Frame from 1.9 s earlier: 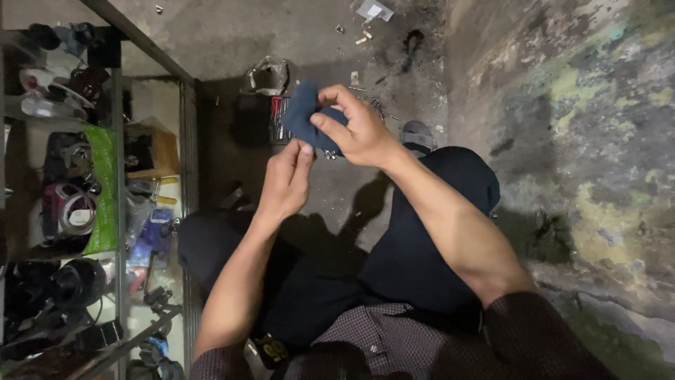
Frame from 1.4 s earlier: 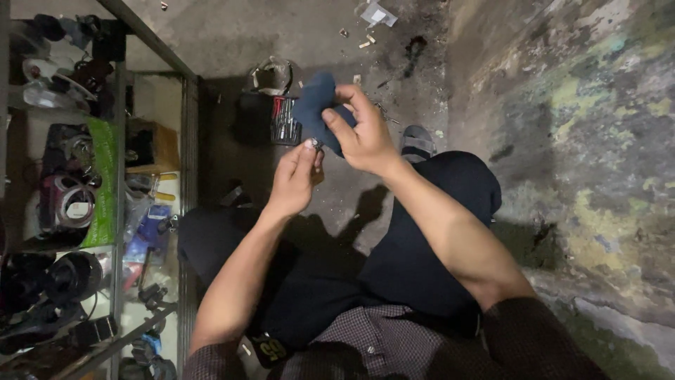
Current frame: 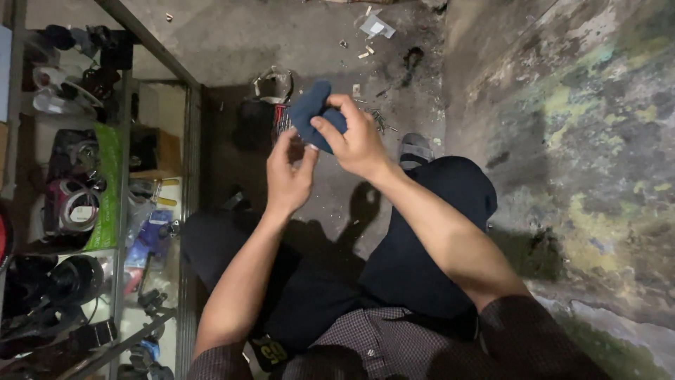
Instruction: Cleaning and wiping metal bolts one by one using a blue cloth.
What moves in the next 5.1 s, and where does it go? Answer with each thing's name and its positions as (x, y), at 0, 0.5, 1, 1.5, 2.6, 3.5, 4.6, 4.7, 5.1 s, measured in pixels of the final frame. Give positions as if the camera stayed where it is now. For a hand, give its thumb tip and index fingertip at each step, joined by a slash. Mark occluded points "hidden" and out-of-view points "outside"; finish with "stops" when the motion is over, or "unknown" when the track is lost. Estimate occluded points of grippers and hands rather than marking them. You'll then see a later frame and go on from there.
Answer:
blue cloth: (313, 114) (340, 105) (315, 113) (313, 115) (335, 110) (321, 132) (322, 128) (320, 130) (318, 118)
bunch of metal bolts: (307, 146) (314, 138) (297, 137) (304, 138) (307, 132) (312, 145) (307, 149) (305, 152) (305, 145)
left hand: (313, 147)/(302, 132) (303, 141)/(302, 131) (299, 141)/(295, 133) (310, 143)/(303, 140) (309, 145)/(301, 140) (314, 153)/(307, 136) (302, 136)/(304, 136) (301, 141)/(303, 136) (303, 146)/(295, 140)
right hand: (316, 120)/(325, 103) (354, 91)/(342, 88) (317, 121)/(328, 103) (319, 120)/(323, 96) (344, 101)/(328, 92) (320, 140)/(320, 128) (319, 152)/(326, 127) (320, 153)/(325, 127) (322, 134)/(328, 107)

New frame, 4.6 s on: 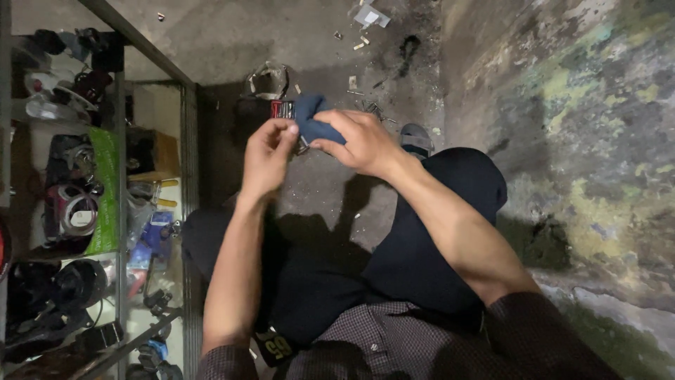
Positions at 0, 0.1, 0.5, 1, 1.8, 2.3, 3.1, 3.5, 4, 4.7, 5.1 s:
blue cloth: (313, 121) (312, 123) (309, 111) (319, 99) (296, 101) (288, 98) (276, 98) (300, 88) (293, 94) (303, 101) (311, 99)
bunch of metal bolts: (301, 144) (299, 146) (298, 139) (304, 135) (289, 134) (289, 138) (266, 152) (261, 148) (272, 152) (287, 156) (293, 160)
left hand: (295, 131)/(297, 130) (295, 136)/(297, 130) (296, 141)/(288, 135) (300, 139)/(293, 117) (290, 136)/(293, 138) (292, 145)/(286, 138) (258, 162)/(260, 149) (250, 157)/(254, 143) (262, 157)/(270, 145) (271, 163)/(277, 147) (278, 170)/(283, 156)
right hand: (312, 146)/(317, 120) (312, 147)/(317, 120) (314, 127)/(319, 99) (321, 112)/(327, 83) (297, 130)/(308, 96) (292, 129)/(299, 96) (279, 109)/(281, 83) (299, 92)/(307, 69) (299, 112)/(301, 82) (306, 110)/(307, 88) (317, 102)/(314, 82)

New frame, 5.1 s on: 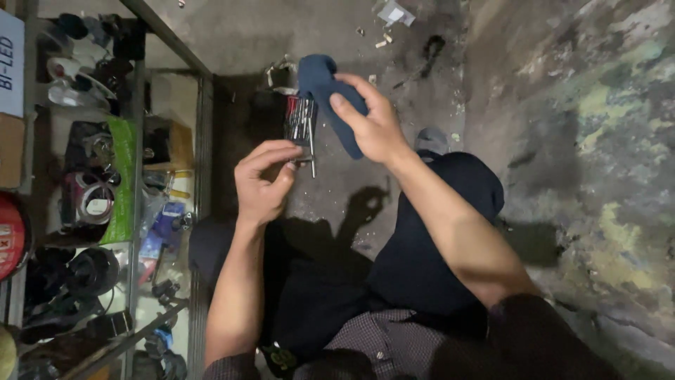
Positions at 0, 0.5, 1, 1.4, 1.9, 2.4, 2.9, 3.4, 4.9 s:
blue cloth: (329, 97) (320, 106) (309, 124) (327, 99) (339, 86) (316, 111) (320, 104) (322, 111) (399, 50)
bunch of metal bolts: (307, 157) (307, 153) (300, 146) (310, 137) (295, 133) (299, 142) (314, 140) (308, 144) (255, 119)
left hand: (291, 166)/(297, 152) (300, 161)/(301, 148) (292, 144)/(289, 138) (303, 148)/(301, 138) (280, 142)/(270, 140) (295, 141)/(293, 132) (312, 148)/(316, 141) (305, 147)/(306, 142) (252, 122)/(257, 126)
right hand: (335, 100)/(333, 80) (323, 115)/(323, 90) (311, 135)/(310, 108) (318, 122)/(335, 89) (331, 103)/(348, 76) (308, 137)/(324, 102) (311, 121)/(328, 96) (323, 131)/(334, 102) (405, 62)/(415, 28)

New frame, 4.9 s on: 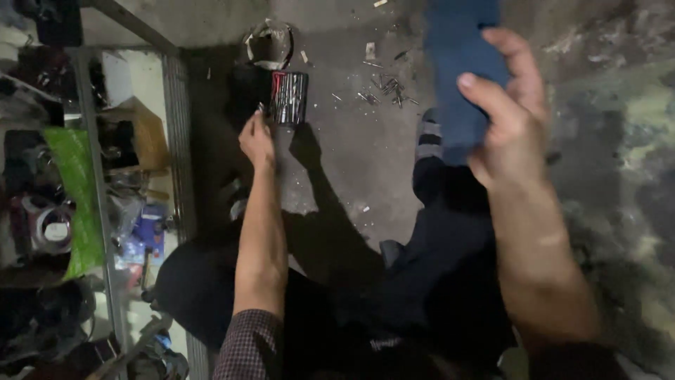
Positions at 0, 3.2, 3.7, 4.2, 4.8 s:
blue cloth: (460, 69) hidden (593, 100) (455, 43) (352, 77)
few long metal bolts: hidden (401, 100) (421, 105) outside (310, 55)
left hand: (258, 114)/(263, 117) (405, 115)/(409, 108) (408, 105)/(410, 97) (398, 17)/(406, 11) (322, 82)/(317, 68)

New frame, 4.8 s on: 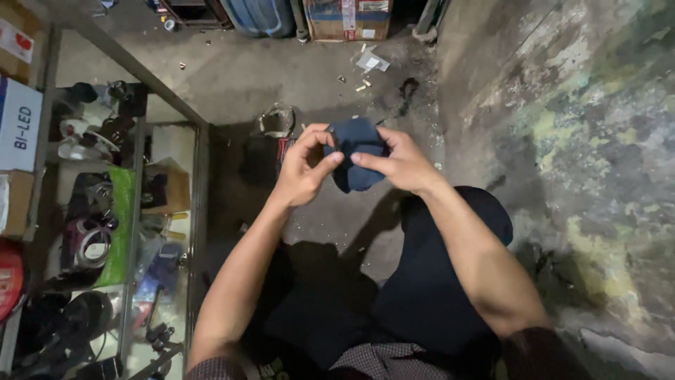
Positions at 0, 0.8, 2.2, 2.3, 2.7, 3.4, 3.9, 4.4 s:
blue cloth: (355, 151) (351, 144) (333, 162) (347, 152) (326, 132) (299, 150) (327, 165) (319, 156)
few long metal bolts: (331, 142) (328, 162) (307, 146) (307, 136) (305, 139) hidden hidden (287, 172)
left hand: (341, 157)/(336, 149) (321, 168)/(314, 158) (301, 145)/(303, 145) (288, 138)/(292, 142) (293, 139)/(302, 146) (303, 151)/(309, 148) (303, 152)/(300, 143) (302, 170)/(297, 170)
right hand: (356, 157)/(353, 142) (368, 137)/(352, 127) (334, 159)/(337, 140) (347, 145)/(351, 127) (340, 134)/(337, 119) (316, 156)/(316, 134) (326, 164)/(326, 141) (325, 160)/(327, 138)

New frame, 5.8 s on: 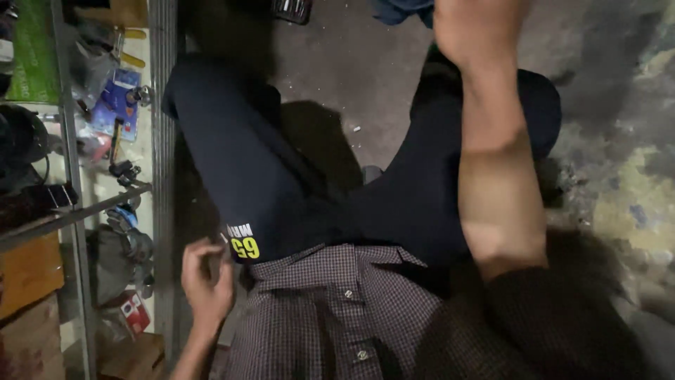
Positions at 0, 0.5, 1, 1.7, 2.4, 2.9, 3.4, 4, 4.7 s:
blue cloth: hidden hidden hidden hidden (388, 46) (378, 26) (383, 13) (375, 15) (384, 21)

